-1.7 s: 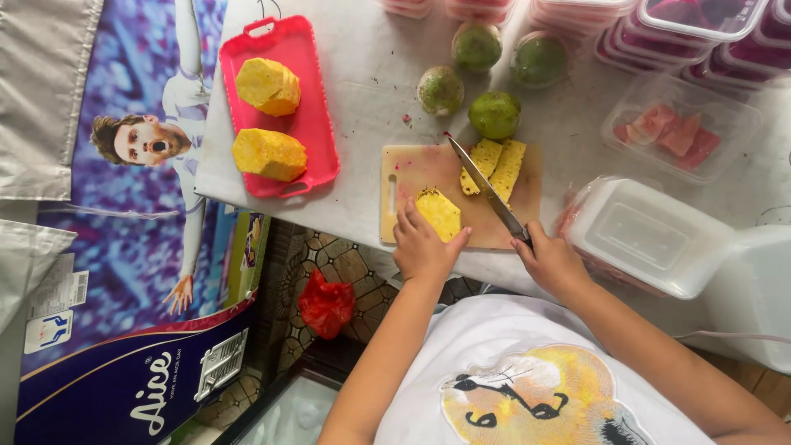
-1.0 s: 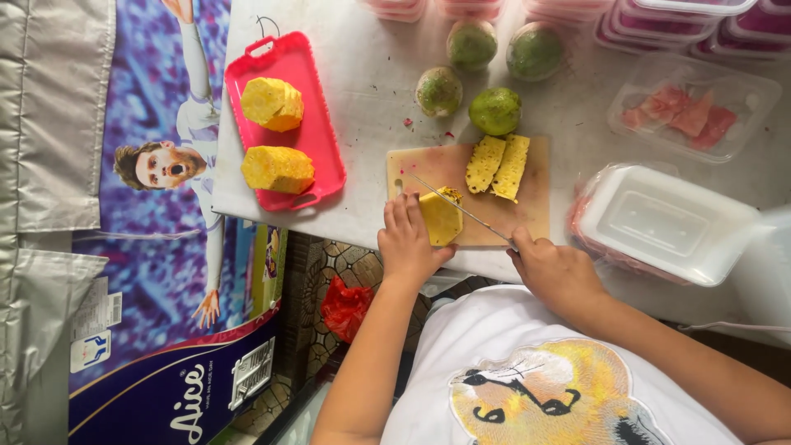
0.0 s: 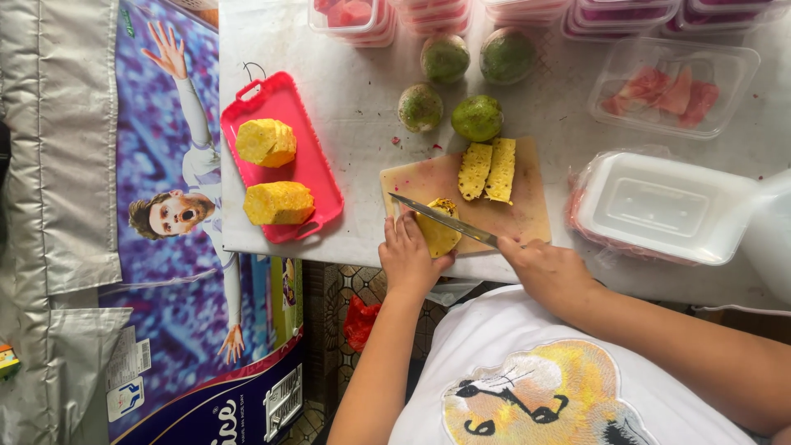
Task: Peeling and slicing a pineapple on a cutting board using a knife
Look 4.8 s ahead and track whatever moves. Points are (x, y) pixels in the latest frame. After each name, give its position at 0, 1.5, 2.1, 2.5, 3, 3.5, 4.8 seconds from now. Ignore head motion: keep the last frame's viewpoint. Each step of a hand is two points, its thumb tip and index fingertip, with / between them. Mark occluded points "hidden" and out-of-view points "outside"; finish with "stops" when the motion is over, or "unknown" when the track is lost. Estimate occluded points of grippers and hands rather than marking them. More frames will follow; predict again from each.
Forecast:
peeled yellow pineapple: (439, 227) (438, 228) (437, 227) (437, 228) (437, 228) (423, 240) (411, 265)
black-handled kitchen knife: (460, 226) (458, 215) (467, 218) (468, 215) (456, 207) (476, 214) (490, 217)
left hand: (455, 260)/(410, 215) (450, 260)/(411, 215) (454, 260)/(410, 217) (451, 262)/(408, 216) (451, 256)/(410, 216) (440, 270)/(394, 238) (385, 258)/(401, 233)
right hand: (523, 253)/(514, 251) (506, 241)/(495, 236) (514, 245)/(506, 239) (507, 244)/(503, 234) (489, 232)/(491, 226) (510, 241)/(518, 227) (421, 263)/(418, 222)

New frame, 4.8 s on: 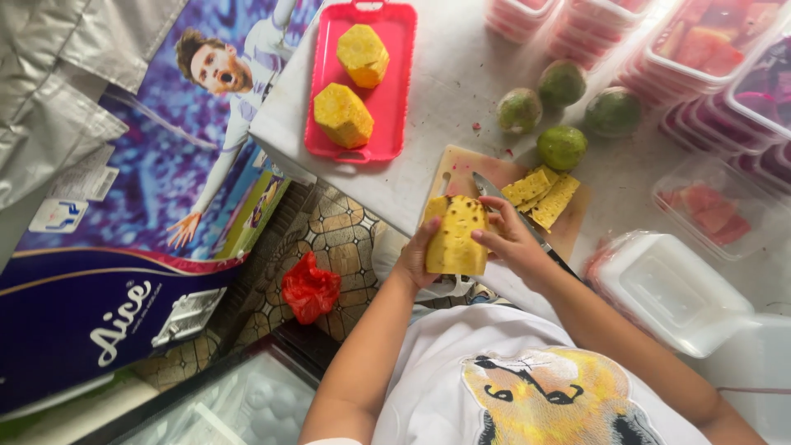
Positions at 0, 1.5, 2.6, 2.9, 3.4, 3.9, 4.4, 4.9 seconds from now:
peeled yellow pineapple: (456, 235) (445, 225) (454, 226) (480, 231) (481, 221) (493, 243) (481, 237) (478, 237)
black-handled kitchen knife: (525, 225) (525, 225) (538, 232) (535, 235) (554, 259) (541, 240) (542, 239) (530, 233)
left hand: (443, 215)/(458, 204) (407, 205)/(461, 189) (432, 221)/(453, 197) (474, 225)/(474, 197) (475, 219)/(472, 184) (486, 241)/(481, 194) (482, 242)/(468, 191) (481, 241)/(465, 196)
right hand: (470, 236)/(480, 201) (741, 433)/(739, 410) (543, 279)/(551, 256) (583, 294)/(575, 264) (592, 311)/(582, 287) (569, 288)/(561, 265) (566, 284)/(553, 265) (554, 274)/(543, 259)

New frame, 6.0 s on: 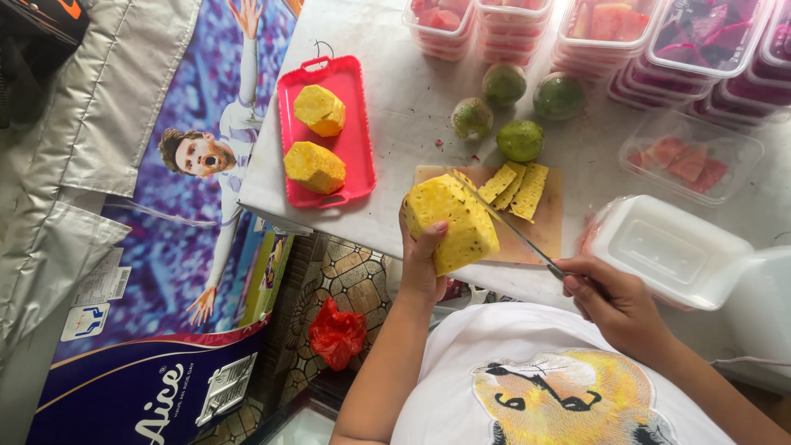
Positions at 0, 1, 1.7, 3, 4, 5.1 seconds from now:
peeled yellow pineapple: (450, 222) (443, 216) (464, 231) (452, 230) (457, 226) (433, 225)
black-handled kitchen knife: (519, 235) (521, 248) (505, 239) (543, 252) (544, 257) (506, 250)
left hand: (444, 227)/(423, 196) (437, 221)/(413, 188) (458, 234)/(435, 200) (440, 232)/(435, 193) (462, 225)/(432, 199) (406, 231)/(429, 201)
right hand: (572, 284)/(556, 270) (586, 295)/(570, 275) (559, 278)/(546, 263) (598, 272)/(578, 273) (569, 257)/(557, 266) (570, 285)/(551, 262)

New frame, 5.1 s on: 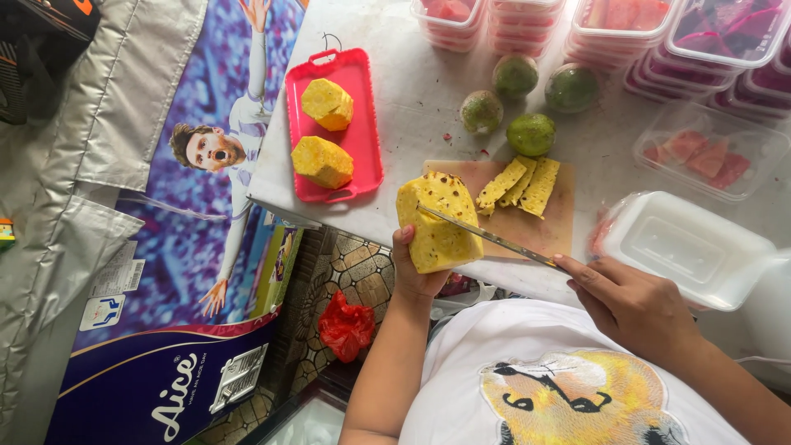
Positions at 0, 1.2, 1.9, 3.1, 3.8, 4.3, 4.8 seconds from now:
peeled yellow pineapple: (439, 221) (450, 231) (466, 239) (456, 232) (457, 241) (473, 249) (490, 239)
black-handled kitchen knife: (513, 246) (540, 248) (521, 244) (550, 217) (545, 218) (522, 203) (537, 190)
left hand: (411, 227)/(434, 197) (418, 230)/(450, 203) (438, 236)/(469, 214) (427, 233)/(457, 204) (427, 232)/(463, 200) (429, 227)/(475, 210) (443, 224)/(481, 210)
right hand: (578, 282)/(559, 259) (589, 266)/(568, 258) (565, 262)/(541, 255) (569, 241)/(554, 241) (551, 244)/(550, 220) (510, 240)/(520, 212) (523, 224)/(534, 199)

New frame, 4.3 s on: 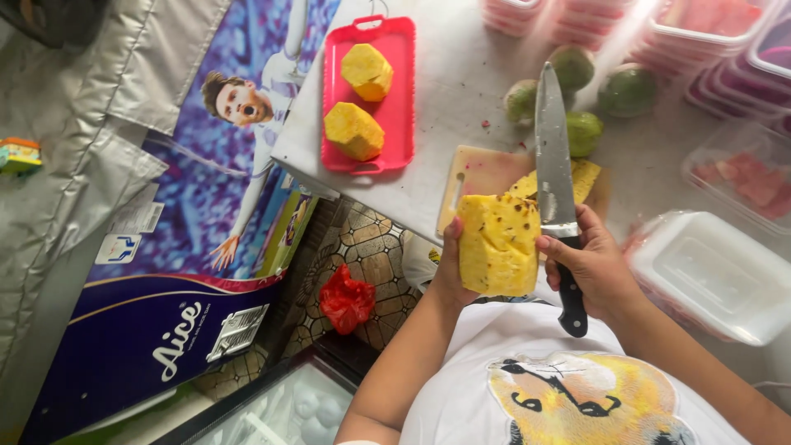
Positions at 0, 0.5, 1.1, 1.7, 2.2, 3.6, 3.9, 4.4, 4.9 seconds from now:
peeled yellow pineapple: (498, 244) (517, 236) (481, 221) (483, 223) (487, 229) (505, 245) (501, 240) (504, 233) (480, 231)
black-handled kitchen knife: (557, 204) (575, 193) (548, 231) (538, 235) (553, 226) (542, 227) (552, 234) (560, 237) (558, 201)
left hand: (457, 214)/(506, 204) (473, 213)/(512, 205) (455, 215)/(475, 195) (467, 221)/(469, 194) (462, 221)/(485, 203) (489, 231)/(512, 215) (481, 227)/(511, 218) (497, 222)/(493, 203) (455, 221)/(486, 204)
right hand: (539, 239)/(553, 212) (555, 225)/(569, 201) (595, 266)/(583, 241) (579, 264)/(567, 241) (599, 255)/(598, 257) (572, 244)/(556, 248) (575, 252)/(582, 273) (573, 240)/(573, 255) (576, 241)/(582, 237)

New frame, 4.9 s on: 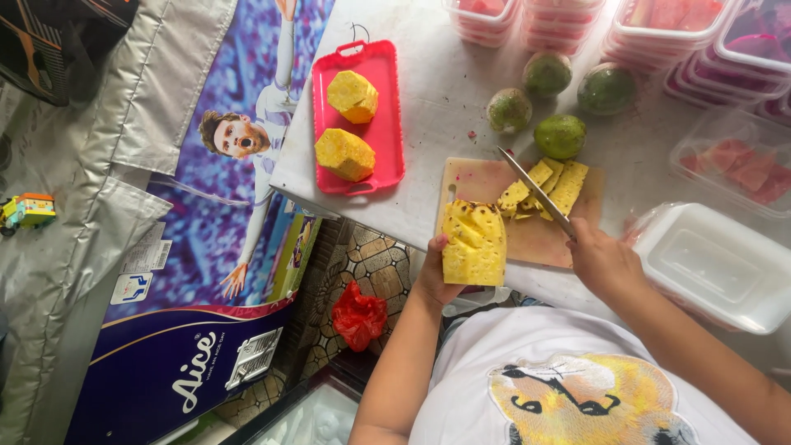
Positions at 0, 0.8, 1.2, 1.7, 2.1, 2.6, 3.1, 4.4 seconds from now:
peeled yellow pineapple: (473, 244) (493, 235) (498, 239) (503, 244) (497, 244) (504, 251) (511, 255) (471, 240)
black-handled kitchen knife: (550, 206) (533, 240) (528, 238) (547, 234) (562, 238) (559, 239) (566, 245) (551, 243)
left hand: (447, 237)/(478, 216) (491, 243)/(471, 201) (498, 247)/(479, 210) (501, 249)/(484, 206) (492, 249)/(480, 205) (503, 258)/(492, 209) (510, 258)/(502, 215) (424, 228)/(483, 207)
right hand: (572, 245)/(578, 240) (590, 281)/(576, 253) (586, 279)/(568, 249) (588, 266)/(580, 246) (611, 265)/(606, 255) (599, 262)/(599, 259) (592, 257)/(589, 272) (583, 264)/(561, 243)

